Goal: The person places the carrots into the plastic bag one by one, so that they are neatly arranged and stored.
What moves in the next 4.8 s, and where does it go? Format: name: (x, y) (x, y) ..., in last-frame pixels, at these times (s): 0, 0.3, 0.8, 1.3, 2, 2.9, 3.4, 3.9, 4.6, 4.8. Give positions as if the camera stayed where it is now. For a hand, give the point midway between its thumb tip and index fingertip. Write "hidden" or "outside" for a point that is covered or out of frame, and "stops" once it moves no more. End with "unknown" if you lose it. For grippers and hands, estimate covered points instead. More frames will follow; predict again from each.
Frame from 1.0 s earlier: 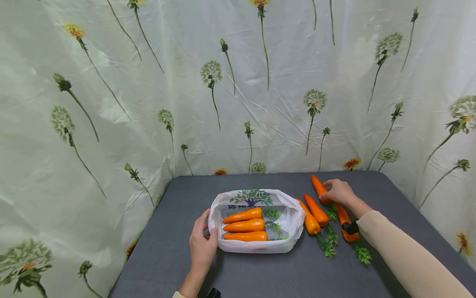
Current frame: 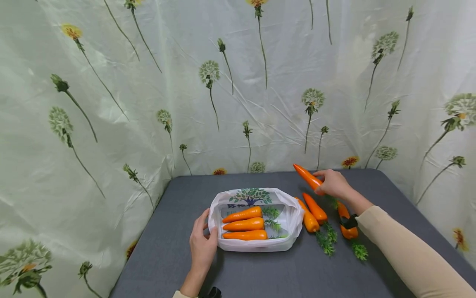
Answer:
orange carrot with green leaves: (309, 179) (303, 178) (292, 176) (275, 180) (255, 192) (242, 202) stops
right hand: (314, 185) (308, 185) (295, 182) (280, 185) (261, 196) (246, 205) (247, 206) (248, 201) stops

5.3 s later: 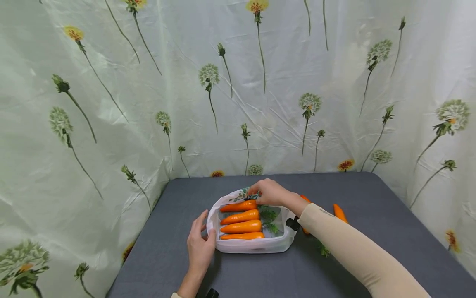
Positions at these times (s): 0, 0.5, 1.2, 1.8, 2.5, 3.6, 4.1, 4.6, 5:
orange carrot with green leaves: (340, 214) (340, 214) (340, 214) (340, 214) (335, 220) (336, 218) (333, 216) (325, 207) (312, 204)
right hand: (249, 200) (256, 195) (283, 193) (316, 204) (334, 220) (337, 218) (338, 215) (332, 209) (322, 204)

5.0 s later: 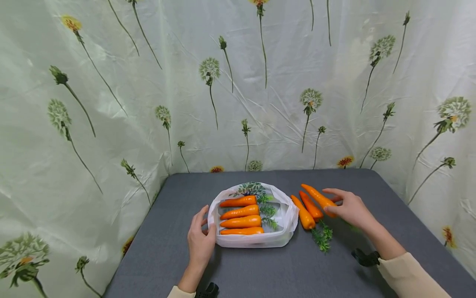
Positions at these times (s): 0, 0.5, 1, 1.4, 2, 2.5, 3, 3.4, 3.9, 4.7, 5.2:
orange carrot with green leaves: (321, 200) (306, 194) (286, 193) (271, 194) (253, 198) (246, 199) (241, 200) (239, 200) (239, 203) stops
right hand: (322, 201) (308, 196) (289, 196) (274, 198) (257, 201) (251, 200) (244, 200) (243, 200) (242, 202) (255, 189) (278, 188)

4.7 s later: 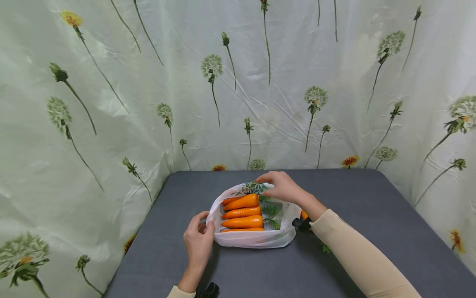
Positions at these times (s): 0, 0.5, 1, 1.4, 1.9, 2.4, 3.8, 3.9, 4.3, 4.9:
orange carrot with green leaves: (316, 208) (316, 208) (316, 208) (316, 208) (318, 204) (316, 202) (321, 203) (320, 200) (316, 197) (304, 193)
right hand: (257, 189) (281, 188) (303, 195) (314, 202) (312, 206) (312, 210) (316, 207) (316, 206) (312, 203) (302, 199)

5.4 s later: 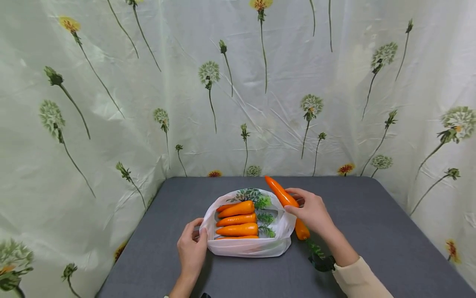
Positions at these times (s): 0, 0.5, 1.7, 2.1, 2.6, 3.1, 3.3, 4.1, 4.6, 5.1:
orange carrot with green leaves: (283, 195) (264, 199) (236, 219) stops
right hand: (283, 201) (266, 205) (243, 219) (240, 220) (239, 221) (237, 219) (239, 215) (270, 208) (290, 216) (292, 223)

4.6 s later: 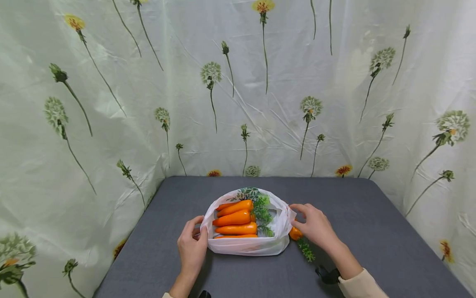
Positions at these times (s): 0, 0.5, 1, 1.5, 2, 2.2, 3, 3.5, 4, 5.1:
orange carrot with green leaves: (295, 231) (294, 225) (297, 217) (298, 216) (300, 217) (300, 215) (303, 206) (298, 198) (286, 194) (244, 200)
right hand: (289, 216) (290, 222) (294, 223) (297, 223) (299, 224) (299, 223) (303, 215) (299, 206) (289, 200) (252, 205)

